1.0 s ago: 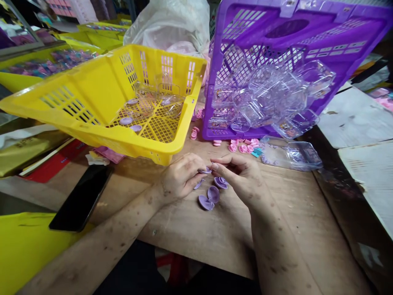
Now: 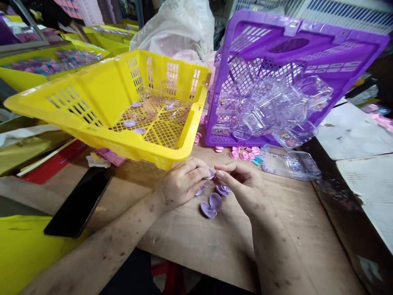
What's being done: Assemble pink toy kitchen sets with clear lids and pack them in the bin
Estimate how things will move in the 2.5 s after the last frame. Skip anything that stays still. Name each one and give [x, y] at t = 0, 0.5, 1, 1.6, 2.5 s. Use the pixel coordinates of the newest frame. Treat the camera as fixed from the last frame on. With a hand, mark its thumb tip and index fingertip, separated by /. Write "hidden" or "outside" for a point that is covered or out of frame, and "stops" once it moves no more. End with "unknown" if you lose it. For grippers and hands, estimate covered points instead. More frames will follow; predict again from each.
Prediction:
small purple toy plate: [209, 175] [212, 175] [210, 175] [214, 181] hidden
bunch of purple toy plates: [214, 201] [214, 201] [214, 201] [214, 201] [200, 194]
left hand: [208, 180]/[213, 178] [208, 182]/[215, 181] [207, 179]/[212, 178] [214, 206]/[218, 177] [204, 167]/[204, 162]
right hand: [214, 173]/[216, 171] [216, 172]/[216, 171] [213, 172]/[209, 171] [232, 158]/[227, 165] [190, 204]/[197, 179]

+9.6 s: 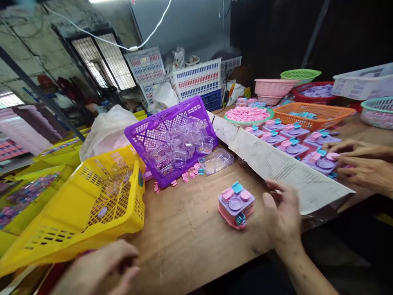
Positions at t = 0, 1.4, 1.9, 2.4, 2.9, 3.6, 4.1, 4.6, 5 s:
pink toy kitchen set: [236, 206] hidden hidden [176, 236] [138, 266] [168, 244] [164, 250] [170, 245] [175, 242]
clear plastic lid: hidden hidden hidden [161, 167] [169, 289] [184, 243] [163, 241] [160, 243] [157, 247]
right hand: [261, 195]/[257, 186] [166, 176]/[170, 178] [161, 170]/[163, 169] [158, 155]/[162, 157] [194, 213]/[179, 219] [175, 242]/[174, 208] [152, 239]/[150, 221] [152, 239]/[149, 220] [151, 244]/[147, 226]

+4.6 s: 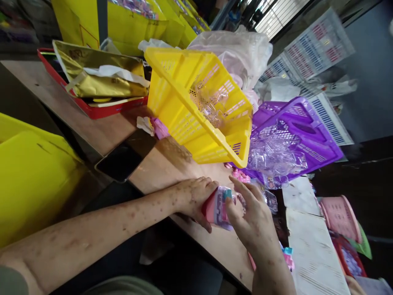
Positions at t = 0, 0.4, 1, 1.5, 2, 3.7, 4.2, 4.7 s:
pink toy kitchen set: [219, 208] [218, 208] [219, 209] [222, 206] [225, 207] [223, 209] [199, 183] [190, 179]
clear plastic lid: [231, 206] [232, 209] [230, 208] [235, 204] [237, 204] [233, 207] [209, 182] [197, 172]
pink toy kitchen set: [285, 260] [285, 260] [285, 260] [285, 260] [285, 260] [285, 260] [285, 260] [248, 241]
right hand: [229, 197]/[229, 177] [228, 200]/[227, 180] [224, 200]/[224, 180] [220, 201]/[220, 180] [220, 200]/[220, 183] [225, 183]/[219, 178] [277, 227]/[272, 208] [257, 248]/[264, 231]

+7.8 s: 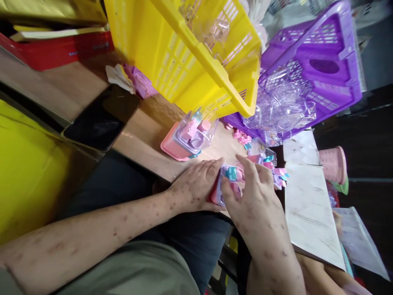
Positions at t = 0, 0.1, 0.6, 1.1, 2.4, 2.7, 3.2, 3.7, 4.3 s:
pink toy kitchen set: [227, 185] [227, 184] [224, 184] [224, 183] [235, 187] [235, 178] [231, 170] [233, 174] [269, 194]
clear plastic lid: [235, 182] [234, 180] [230, 180] [230, 179] [245, 186] [245, 174] [241, 166] [244, 169] [309, 219]
left hand: [227, 212]/[226, 160] [227, 213]/[226, 160] [224, 207]/[224, 161] [224, 206]/[224, 163] [223, 204]/[235, 169] [222, 190]/[232, 158] [214, 181]/[228, 154] [206, 186]/[229, 156] [232, 207]/[259, 210]

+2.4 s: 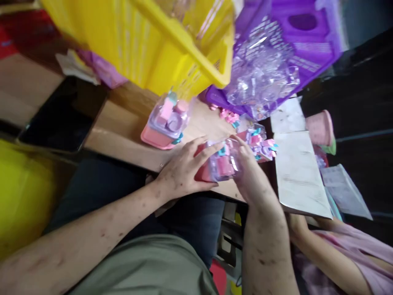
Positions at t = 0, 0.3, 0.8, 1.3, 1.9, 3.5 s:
pink toy kitchen set: [217, 163] [213, 155] [209, 148] [212, 152] [243, 162] [211, 138]
clear plastic lid: [226, 160] [225, 149] [222, 142] [224, 144] [285, 177] [213, 126]
left hand: [213, 183]/[217, 146] [209, 170]/[212, 136] [200, 163]/[207, 133] [195, 170]/[208, 135] [214, 183]/[238, 180] unknown

